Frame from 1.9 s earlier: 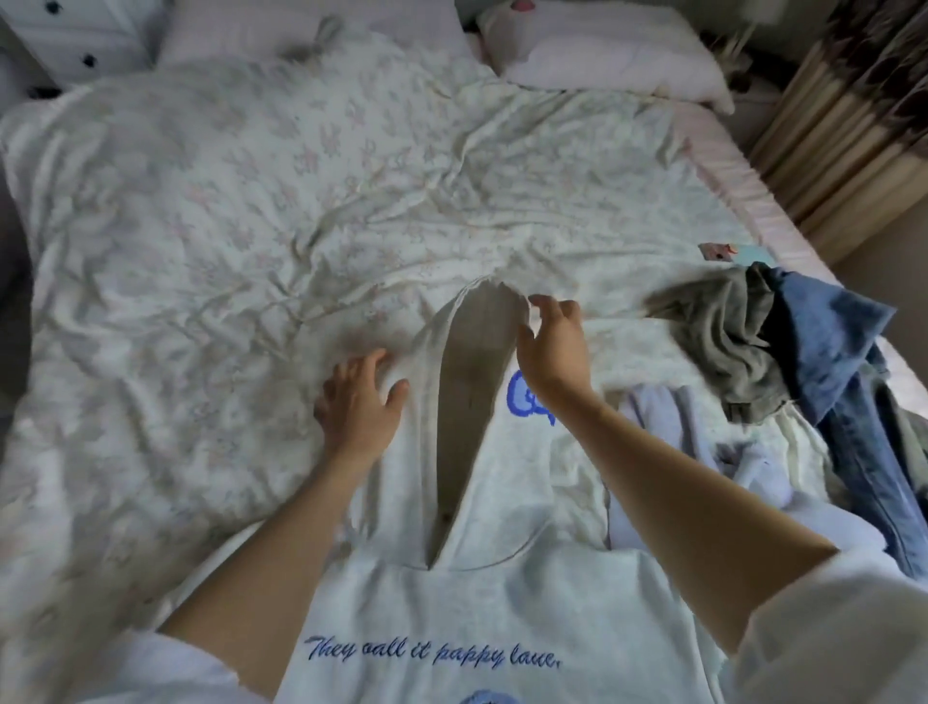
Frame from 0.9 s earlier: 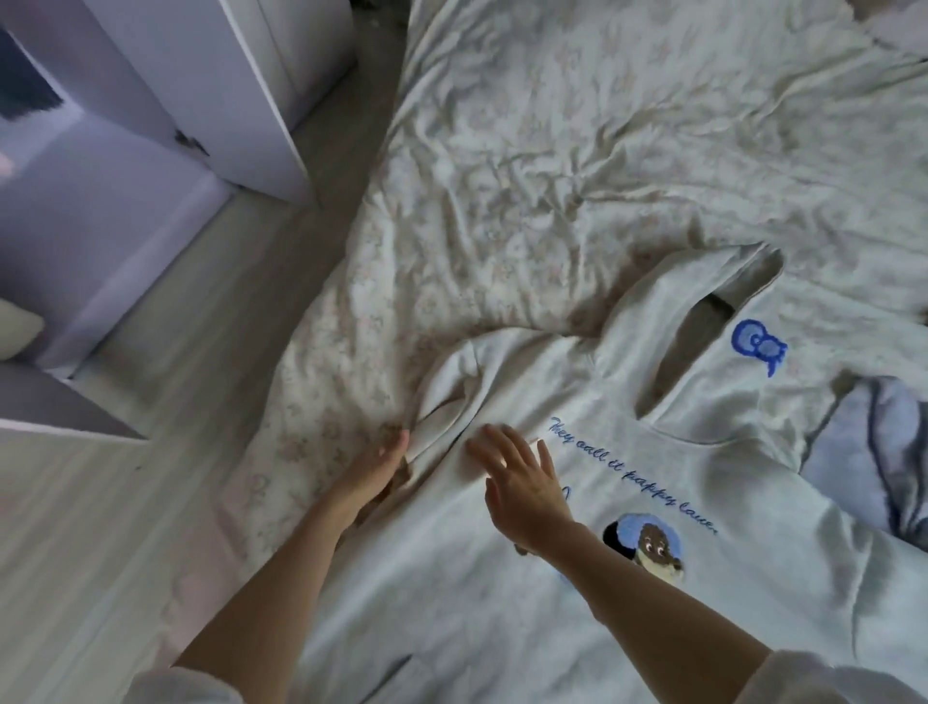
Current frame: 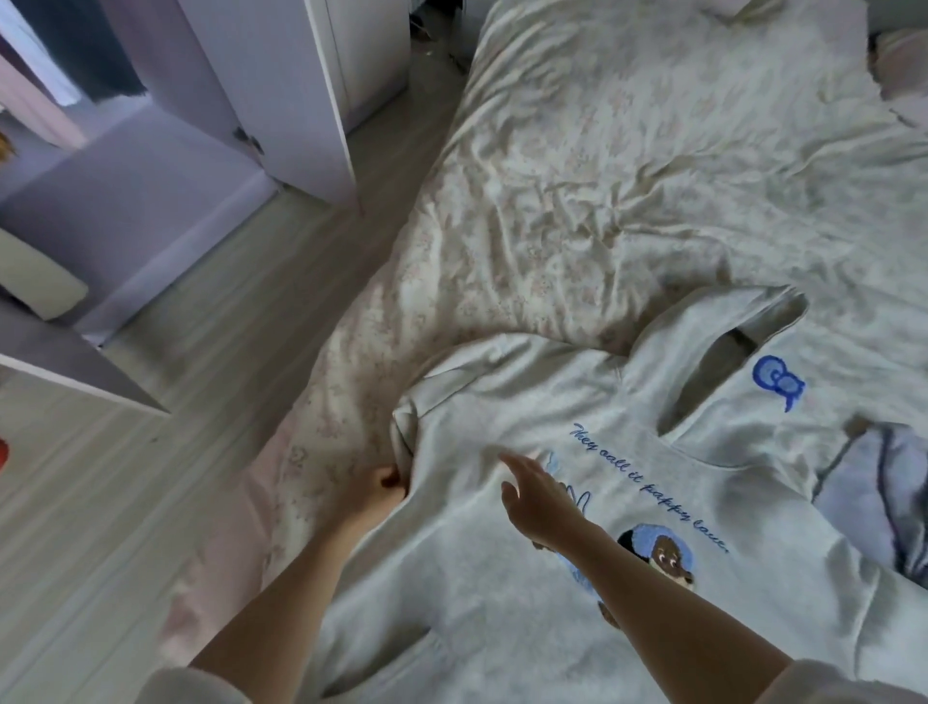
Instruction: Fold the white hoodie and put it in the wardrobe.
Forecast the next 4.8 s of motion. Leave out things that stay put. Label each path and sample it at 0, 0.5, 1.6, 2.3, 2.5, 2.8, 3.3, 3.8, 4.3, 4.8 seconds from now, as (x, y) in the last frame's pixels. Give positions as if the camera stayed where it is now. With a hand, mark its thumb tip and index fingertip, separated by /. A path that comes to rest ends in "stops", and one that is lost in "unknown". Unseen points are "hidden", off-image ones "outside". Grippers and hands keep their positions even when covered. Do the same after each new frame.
white hoodie: (616, 566) (605, 571) (628, 610) (605, 594) (636, 602) (635, 593) (640, 584) (615, 584) (621, 582) (626, 590)
left hand: (401, 483)/(401, 495) (311, 289)/(315, 296) (534, 496)/(531, 453) (593, 503)/(587, 492) (636, 479)/(635, 458) (618, 446)/(630, 428) (636, 399)/(600, 393) (567, 486)/(586, 440) (545, 362)/(545, 344) (565, 428)/(582, 400)
right hand: (502, 479)/(499, 447) (496, 439)/(489, 414) (661, 505)/(650, 502) (696, 656)/(692, 659) (867, 667)/(862, 671) (883, 664)/(875, 645) (836, 601)/(825, 591) (704, 587)/(717, 546) (708, 571)/(728, 532) (580, 553)/(575, 503)

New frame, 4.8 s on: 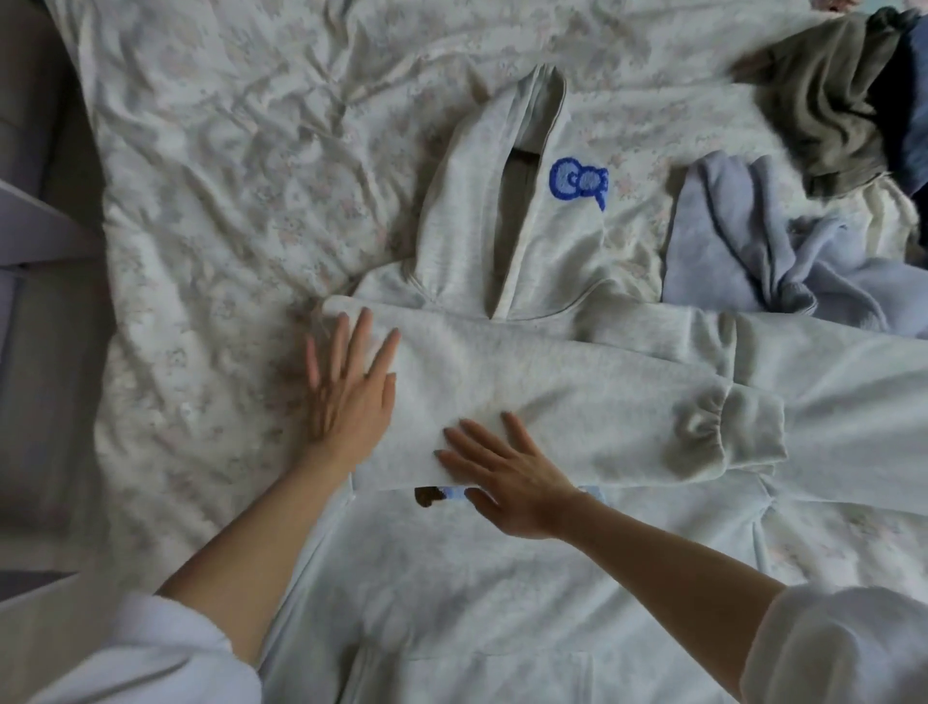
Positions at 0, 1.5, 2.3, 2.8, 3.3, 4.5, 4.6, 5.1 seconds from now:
white hoodie: (522, 494) (723, 473) (607, 532) (504, 499) (515, 497) (516, 485) stops
left hand: (389, 376)/(390, 336) outside (551, 346)/(541, 321) (328, 382)/(336, 392) (362, 406)/(312, 358) (332, 381)/(354, 359) (328, 395)/(340, 360) (431, 433)/(414, 379)
right hand: (467, 487)/(440, 442) outside (749, 498)/(736, 457) (521, 493)/(516, 451) (665, 440)/(695, 404) (527, 383)/(536, 348) (522, 391)/(530, 347) (600, 412)/(606, 367)

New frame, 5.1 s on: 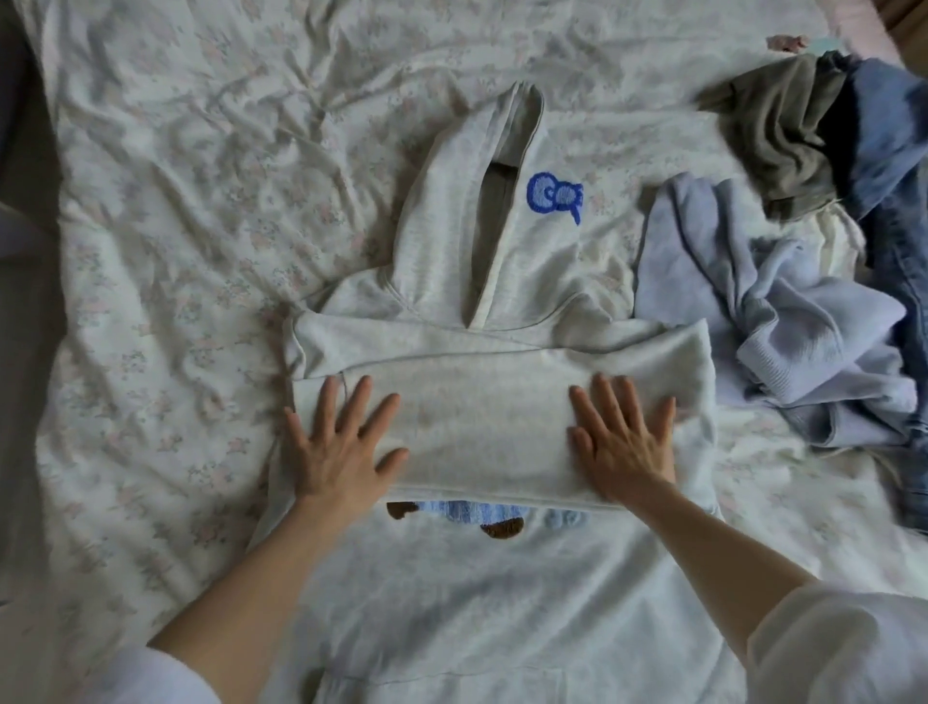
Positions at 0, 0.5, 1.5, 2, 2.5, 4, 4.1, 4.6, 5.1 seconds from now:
white hoodie: (493, 501) (487, 477) (489, 334) (490, 335) (514, 492) (487, 549) (487, 546) (488, 553) (469, 518)
left hand: (405, 444)/(388, 388) (405, 358)/(382, 314) (484, 157)/(450, 72) (463, 159)/(474, 140) (418, 330)/(450, 350) (459, 491)/(456, 450) (457, 510)/(447, 457) (477, 548)/(458, 478) (400, 372)/(408, 322)
right hand: (575, 422)/(581, 378) (611, 385)/(620, 359) (536, 149)/(543, 144) (576, 197)/(566, 177) (595, 353)/(584, 353) (479, 487)/(491, 432) (479, 510)/(491, 451) (491, 517)/(494, 460) (495, 405)/(486, 350)

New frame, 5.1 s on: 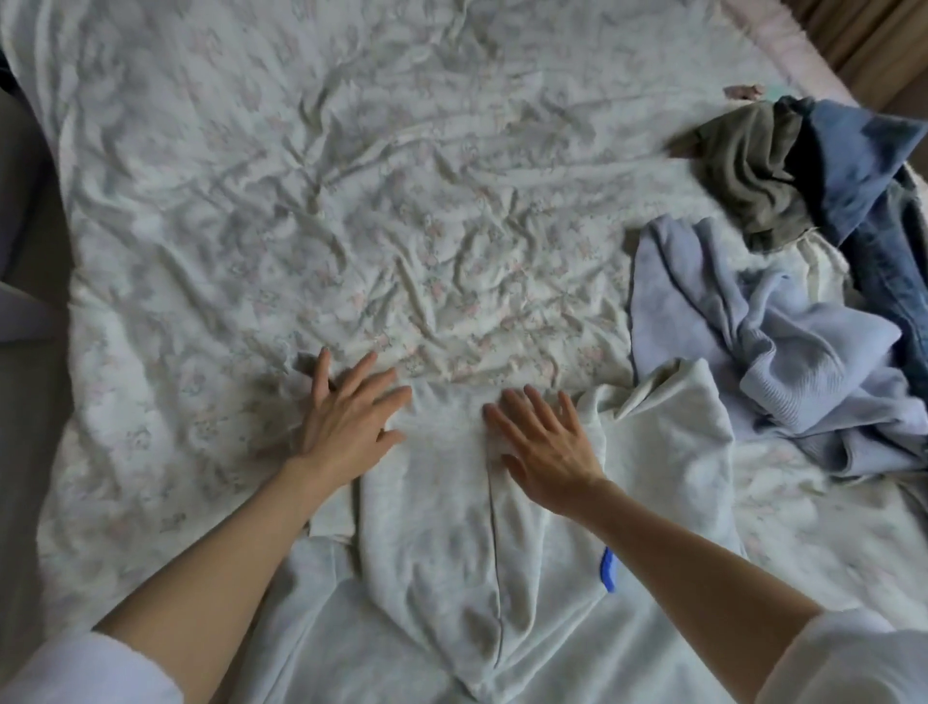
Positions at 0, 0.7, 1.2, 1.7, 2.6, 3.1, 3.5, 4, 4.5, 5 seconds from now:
white hoodie: (486, 581) (498, 542) (499, 549) (506, 558) (486, 376) (460, 567) (469, 555) (461, 558) (463, 541) (430, 546)
left hand: (405, 430)/(410, 378) (410, 386)/(423, 347) (397, 397)/(371, 353) (419, 431)/(405, 395) (299, 116)/(304, 93) (277, 467)/(296, 468) (290, 700)/(313, 664) (336, 661)/(331, 614) (259, 628)/(236, 606) (254, 622)/(252, 633)
right hand: (503, 456)/(490, 401) (526, 393)/(521, 363) (575, 407)/(581, 368) (563, 430)/(573, 382) (672, 128)/(654, 101) (664, 492)/(639, 444) (635, 680)/(616, 650) (559, 639)/(552, 598) (535, 521)/(548, 469) (282, 531)/(245, 508)

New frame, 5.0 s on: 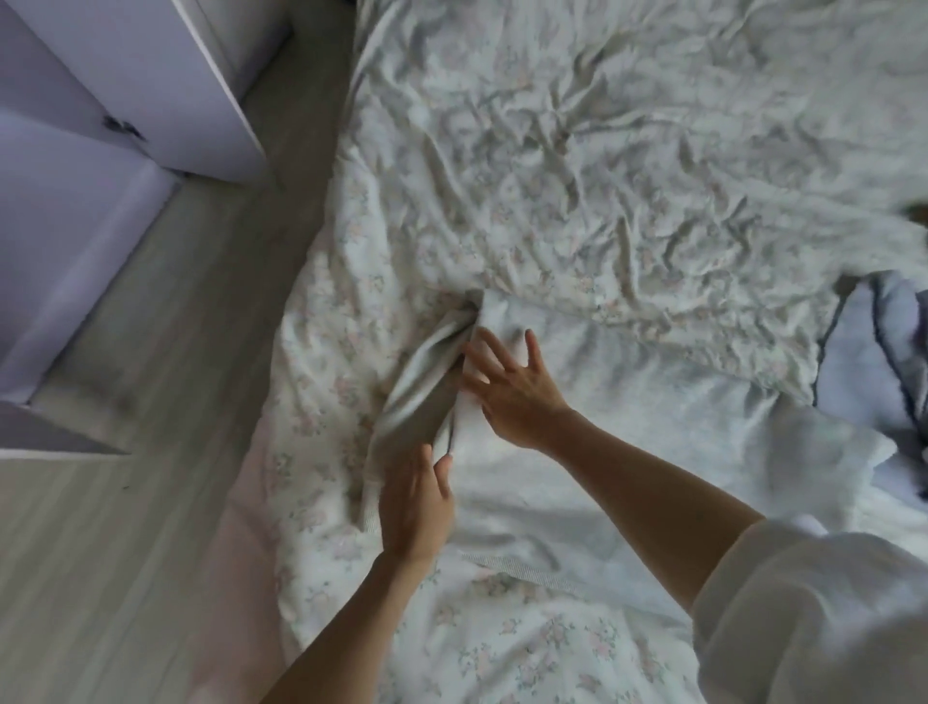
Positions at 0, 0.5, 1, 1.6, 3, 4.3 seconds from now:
white hoodie: (609, 457) (612, 464) (607, 469) (614, 454) (552, 463) (504, 423)
left hand: (442, 454)/(430, 464) (438, 452)/(421, 438) (609, 477)/(618, 422) (695, 508)/(709, 450) (473, 439)/(483, 459) (482, 423)/(478, 377)
right hand: (481, 397)/(454, 367) (523, 375)/(516, 337) (735, 478)/(739, 442) (796, 546)/(847, 557) (561, 483)/(534, 480) (517, 459)/(523, 414)

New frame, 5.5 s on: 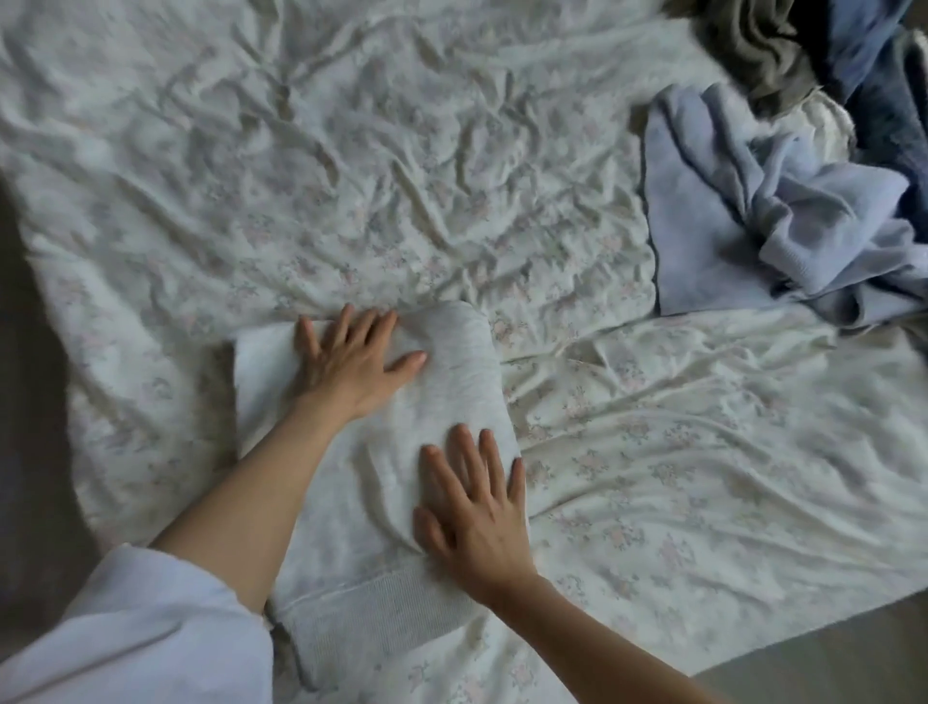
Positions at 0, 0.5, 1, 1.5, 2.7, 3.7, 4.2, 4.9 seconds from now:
white hoodie: (384, 479) (383, 476) (392, 473) (297, 509) hidden hidden hidden hidden
left hand: (421, 347)/(389, 304) (330, 427)/(243, 408) (345, 437)/(265, 394) (225, 487)/(56, 458) unknown
right hand: (420, 509)/(431, 440) (423, 450)/(496, 374) (431, 445)/(477, 371) (362, 449)/(374, 346) unknown

